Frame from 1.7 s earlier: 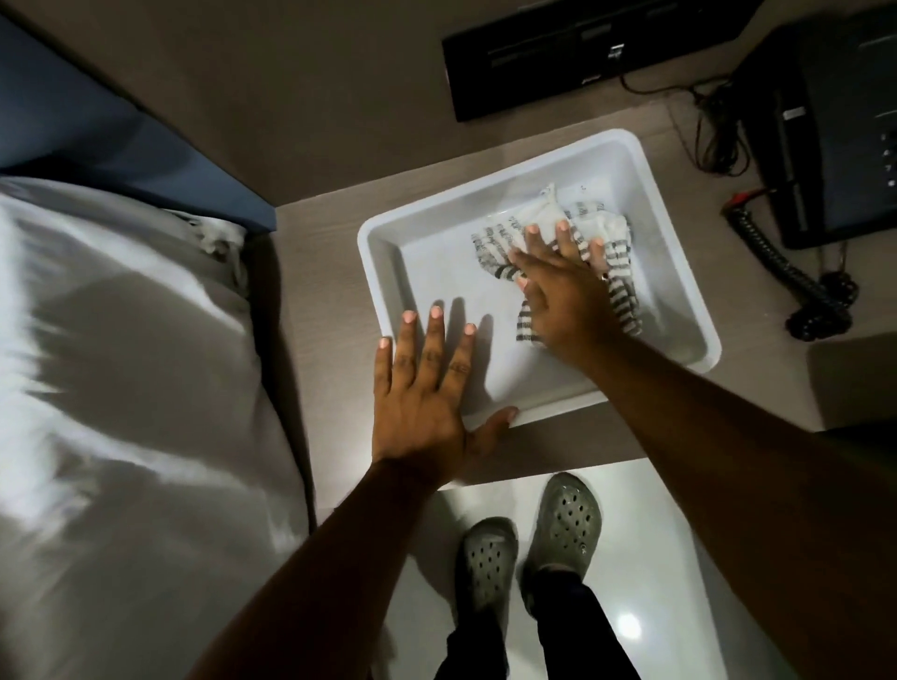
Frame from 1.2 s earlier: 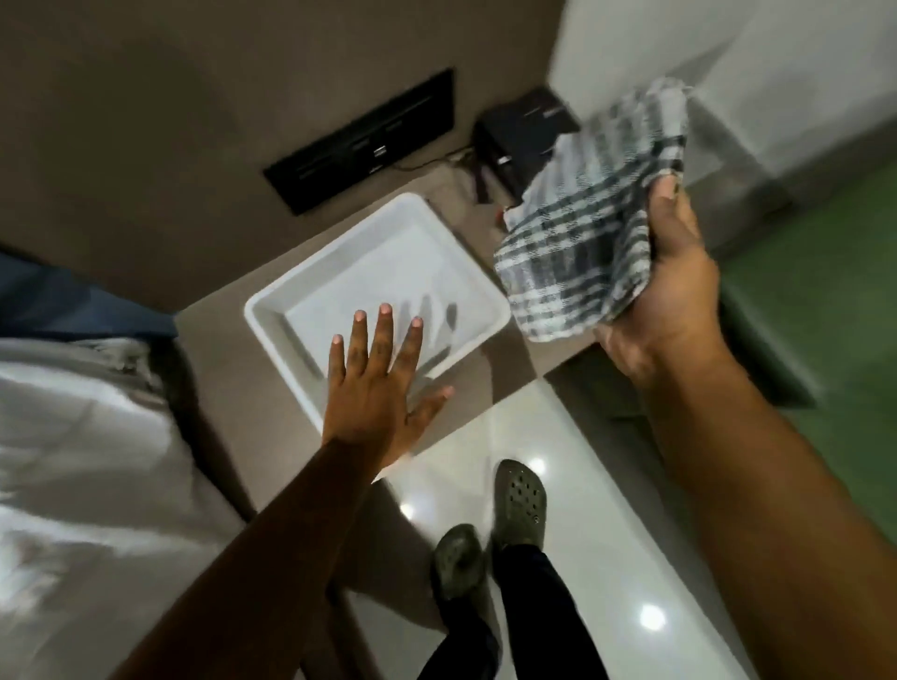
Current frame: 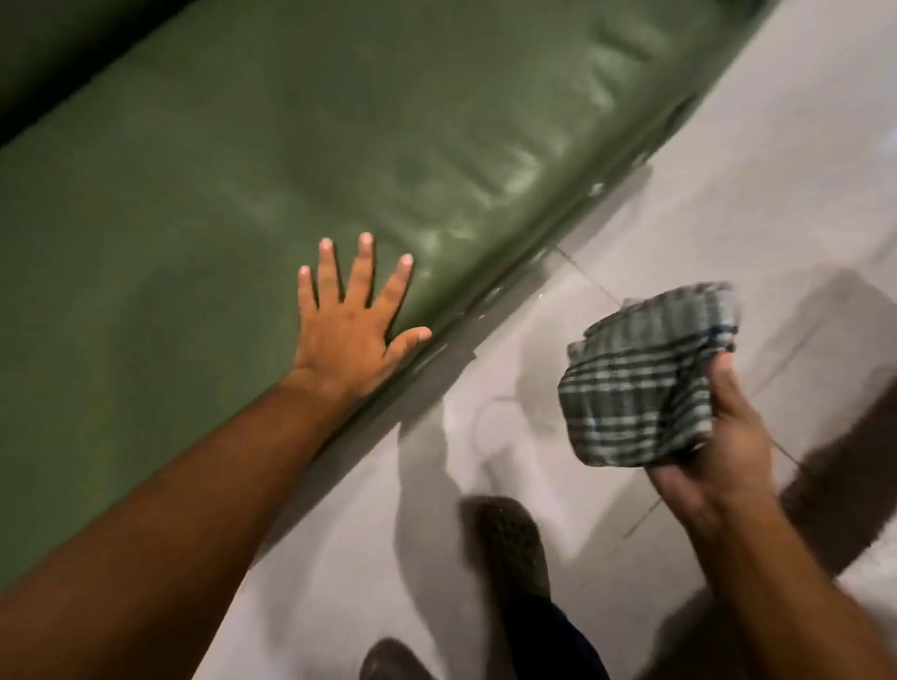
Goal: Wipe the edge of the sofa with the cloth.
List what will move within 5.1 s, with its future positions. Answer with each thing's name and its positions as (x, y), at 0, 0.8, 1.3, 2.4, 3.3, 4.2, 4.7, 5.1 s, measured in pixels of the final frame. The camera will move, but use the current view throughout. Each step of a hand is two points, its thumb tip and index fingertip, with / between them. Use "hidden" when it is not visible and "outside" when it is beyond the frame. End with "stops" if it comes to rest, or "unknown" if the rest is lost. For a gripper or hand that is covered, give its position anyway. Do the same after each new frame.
checkered grey and white cloth: (649, 379) (621, 182) (648, 148) (609, 200) (609, 188) (507, 295) (576, 206) (490, 308)
left hand: (427, 330)/(403, 264) (678, 84)/outside (690, 81)/outside (671, 84)/outside (693, 80)/outside (598, 162)/(607, 78) (588, 163)/(596, 77) (590, 162)/(597, 76)
right hand: (716, 353)/(658, 330) (628, 170)/(632, 154) (646, 132)/(667, 131) (622, 185)/(628, 183) (611, 174)/(638, 166) (492, 280)/(521, 274) (592, 189)/(608, 185) (487, 297)/(515, 295)

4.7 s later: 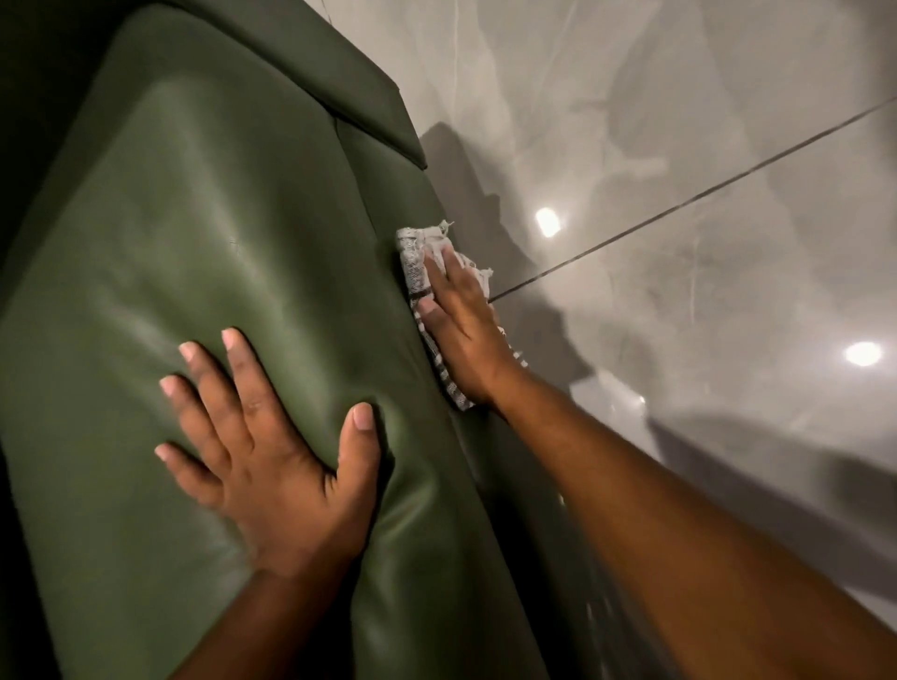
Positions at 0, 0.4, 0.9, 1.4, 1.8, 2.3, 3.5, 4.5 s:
checkered grey and white cloth: (448, 301) (556, 514) (441, 293) (411, 238) (469, 356) outside outside (553, 562)
left hand: (353, 401)/(220, 338) (353, 399)/(217, 340) (358, 395)/(222, 336) (361, 397)/(224, 342) (348, 399)/(229, 341) outside outside outside
right hand: (427, 293)/(431, 250) (535, 507)/(549, 458) (416, 291)/(426, 244) (390, 239)/(401, 196) (445, 379)/(455, 327) outside outside/(598, 654) (525, 580)/(533, 507)

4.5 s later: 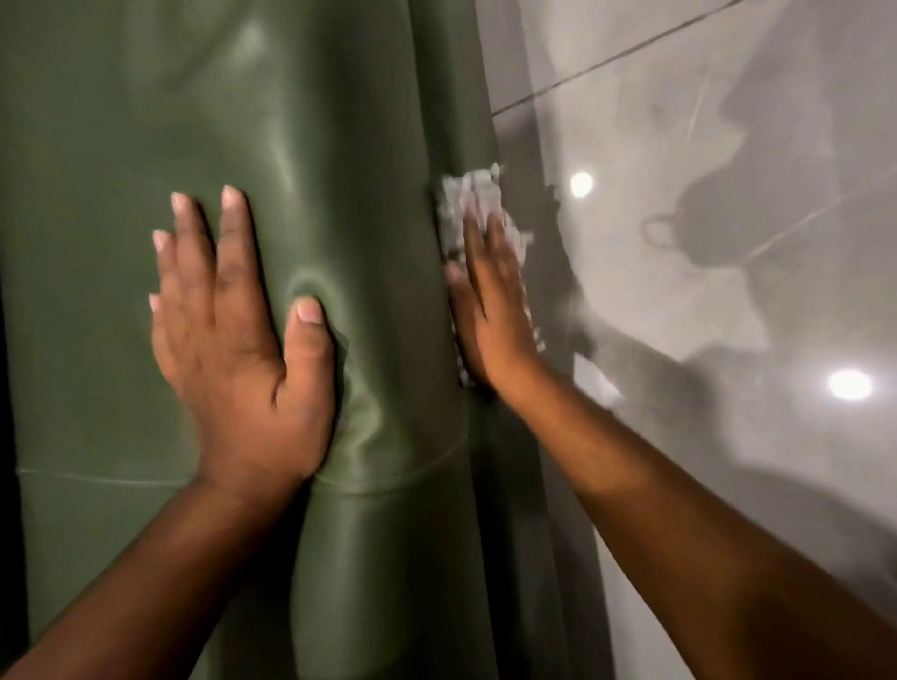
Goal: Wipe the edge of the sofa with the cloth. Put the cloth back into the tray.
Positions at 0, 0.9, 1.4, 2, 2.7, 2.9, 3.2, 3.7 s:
checkered grey and white cloth: (484, 259) (449, 31) outside outside hidden hidden hidden hidden
left hand: (307, 294)/(223, 200) outside outside outside unknown
right hand: (452, 262)/(478, 204) (423, 51)/(433, 4) outside outside unknown

